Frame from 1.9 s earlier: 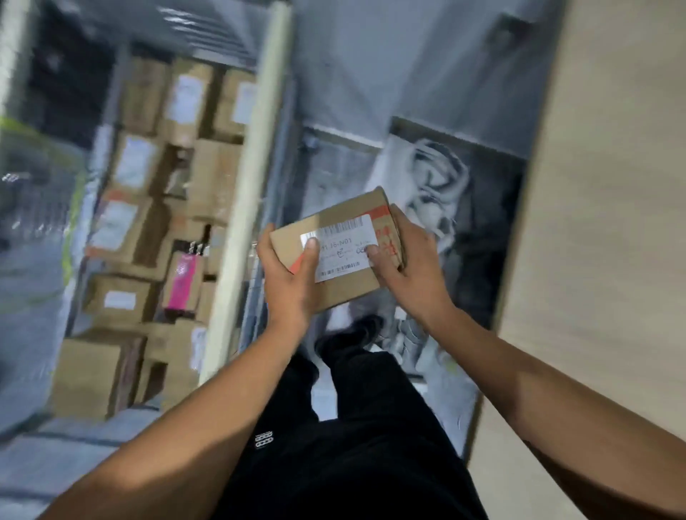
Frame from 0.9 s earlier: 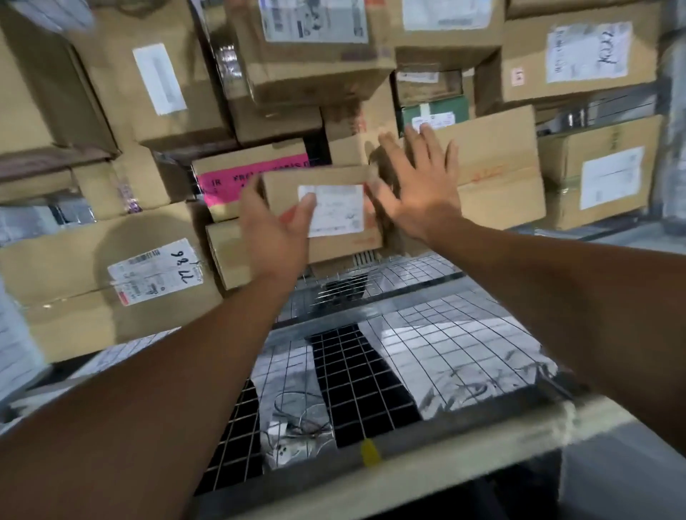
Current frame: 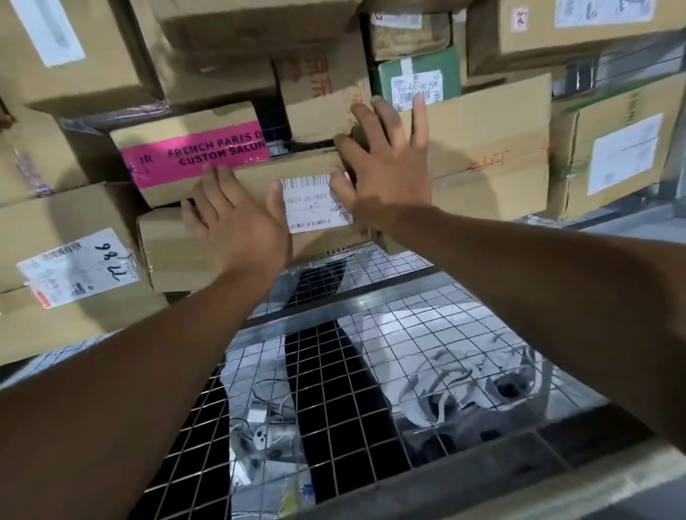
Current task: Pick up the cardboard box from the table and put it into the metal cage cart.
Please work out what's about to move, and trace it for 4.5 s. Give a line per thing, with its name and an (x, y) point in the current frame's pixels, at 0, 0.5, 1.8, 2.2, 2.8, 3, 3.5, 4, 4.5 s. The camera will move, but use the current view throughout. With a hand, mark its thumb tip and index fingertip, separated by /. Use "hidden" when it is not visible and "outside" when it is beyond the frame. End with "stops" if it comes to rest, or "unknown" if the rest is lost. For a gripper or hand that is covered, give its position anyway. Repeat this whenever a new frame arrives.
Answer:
left hand: (269, 183)/(216, 170) (279, 171)/(246, 147) outside outside outside outside outside outside outside
right hand: (341, 165)/(350, 144) (433, 79)/(435, 77) outside outside outside outside outside outside outside

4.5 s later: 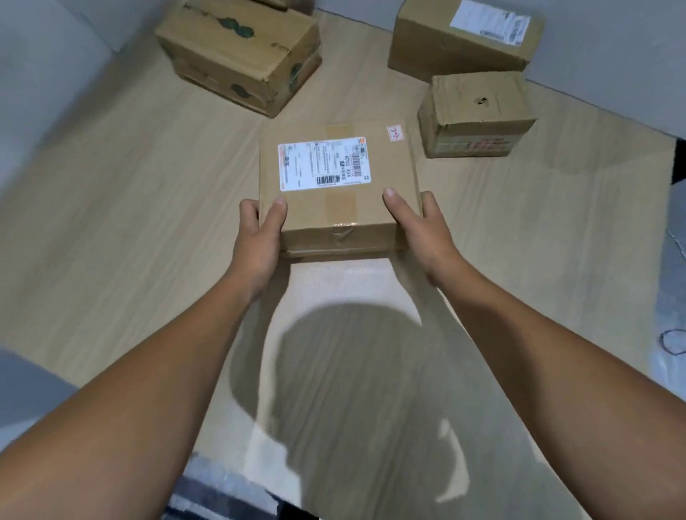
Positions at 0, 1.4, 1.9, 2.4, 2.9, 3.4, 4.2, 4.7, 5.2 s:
large cardboard box with shipping label and pink sticker: (338, 188) outside outside outside outside outside outside stops
left hand: (280, 195)/(273, 208) outside outside outside outside outside outside (84, 466)/(46, 426) (358, 202)/(333, 180)
right hand: (384, 193)/(394, 199) outside outside outside outside outside outside (193, 378)/(207, 313) (439, 228)/(466, 207)

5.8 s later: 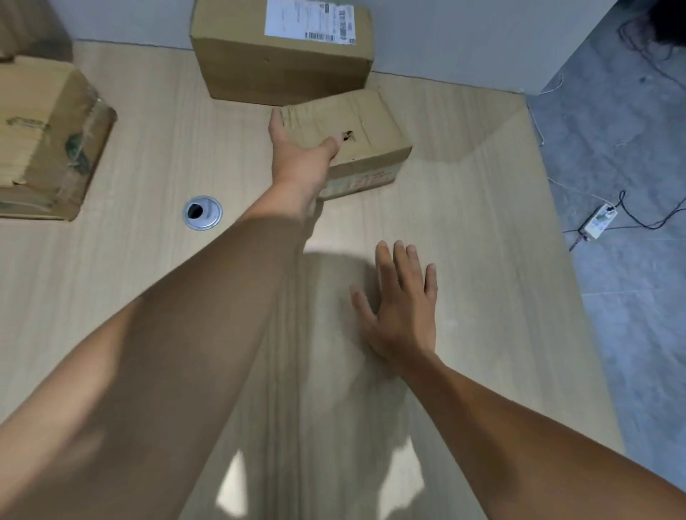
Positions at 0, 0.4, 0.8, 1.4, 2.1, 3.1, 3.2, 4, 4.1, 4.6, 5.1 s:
small cardboard box with a hole in the top: (345, 143) (251, 365) outside outside outside outside stops
cardboard box with green leaf-print tape: (43, 137) (43, 137) (43, 137) (43, 137) (43, 137) (43, 137) (43, 137) (43, 137) (43, 137) outside (30, 346)
left hand: (341, 137)/(280, 110) (242, 381)/(157, 353) outside outside outside outside outside outside outside outside outside
right hand: (356, 287)/(383, 246) (393, 275)/(392, 253) outside outside outside outside outside (145, 272)/(161, 226) (121, 247)/(138, 204) (115, 237)/(138, 197) (64, 320)/(107, 259)

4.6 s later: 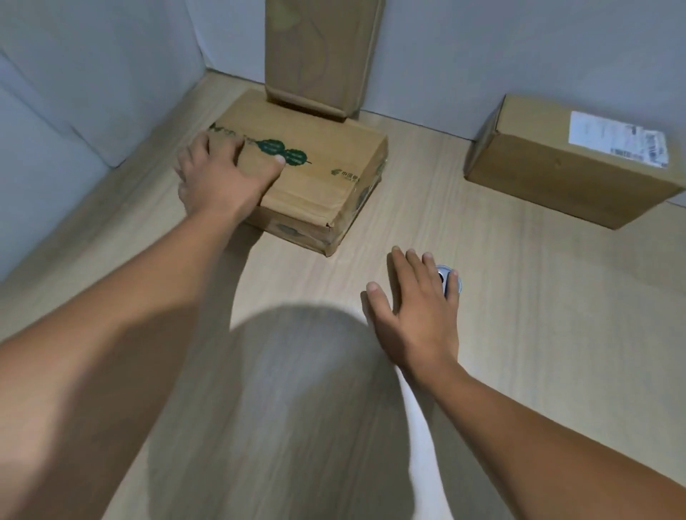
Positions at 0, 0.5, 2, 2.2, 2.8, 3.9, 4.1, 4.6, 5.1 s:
cardboard box with green leaf-print tape: (295, 169) (272, 382) outside outside outside hidden hidden hidden hidden
left hand: (283, 158)/(243, 138) (259, 413)/(177, 380) outside outside outside (489, 493)/(434, 421) (510, 307)/(453, 281) unknown
right hand: (375, 283)/(392, 250) (365, 364)/(374, 305) outside outside outside (552, 387)/(562, 337) (549, 382)/(563, 331) unknown

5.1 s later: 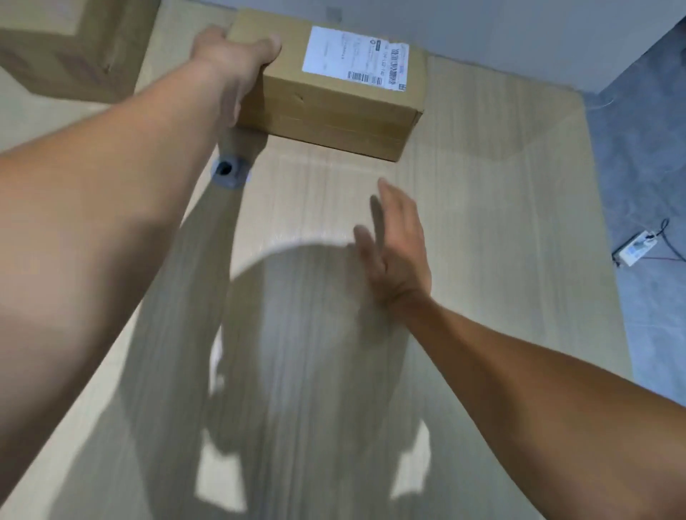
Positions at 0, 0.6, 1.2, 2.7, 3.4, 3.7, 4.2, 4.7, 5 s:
long taped cardboard box with white label: hidden (433, 128) (452, 88) outside outside outside outside outside outside

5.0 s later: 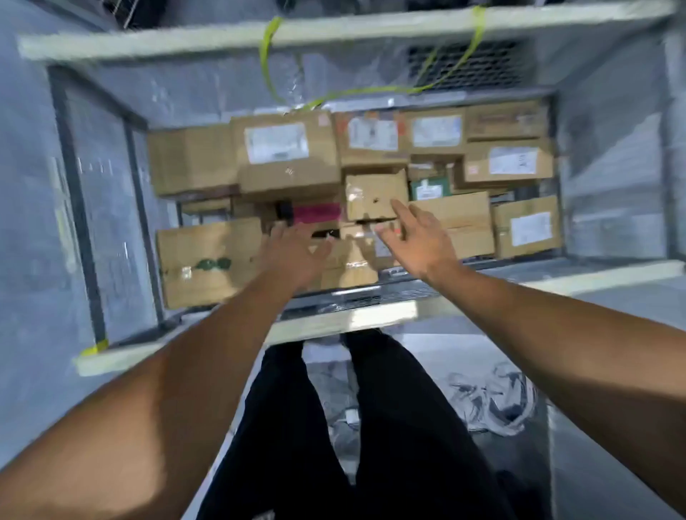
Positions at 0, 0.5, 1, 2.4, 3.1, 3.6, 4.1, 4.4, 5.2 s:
oblong cardboard box with purple print and handwritten label: outside outside outside outside outside (524, 296) (319, 214) (302, 227) (300, 227)
left hand: (327, 237)/(313, 229) outside outside outside outside (480, 190)/(497, 224) (277, 196)/(272, 211) (261, 210)/(254, 224) (256, 201)/(245, 219)
right hand: (377, 221)/(394, 194) outside outside outside outside outside/(642, 330) (366, 189)/(372, 188) (332, 205)/(348, 196) (334, 211)/(345, 204)

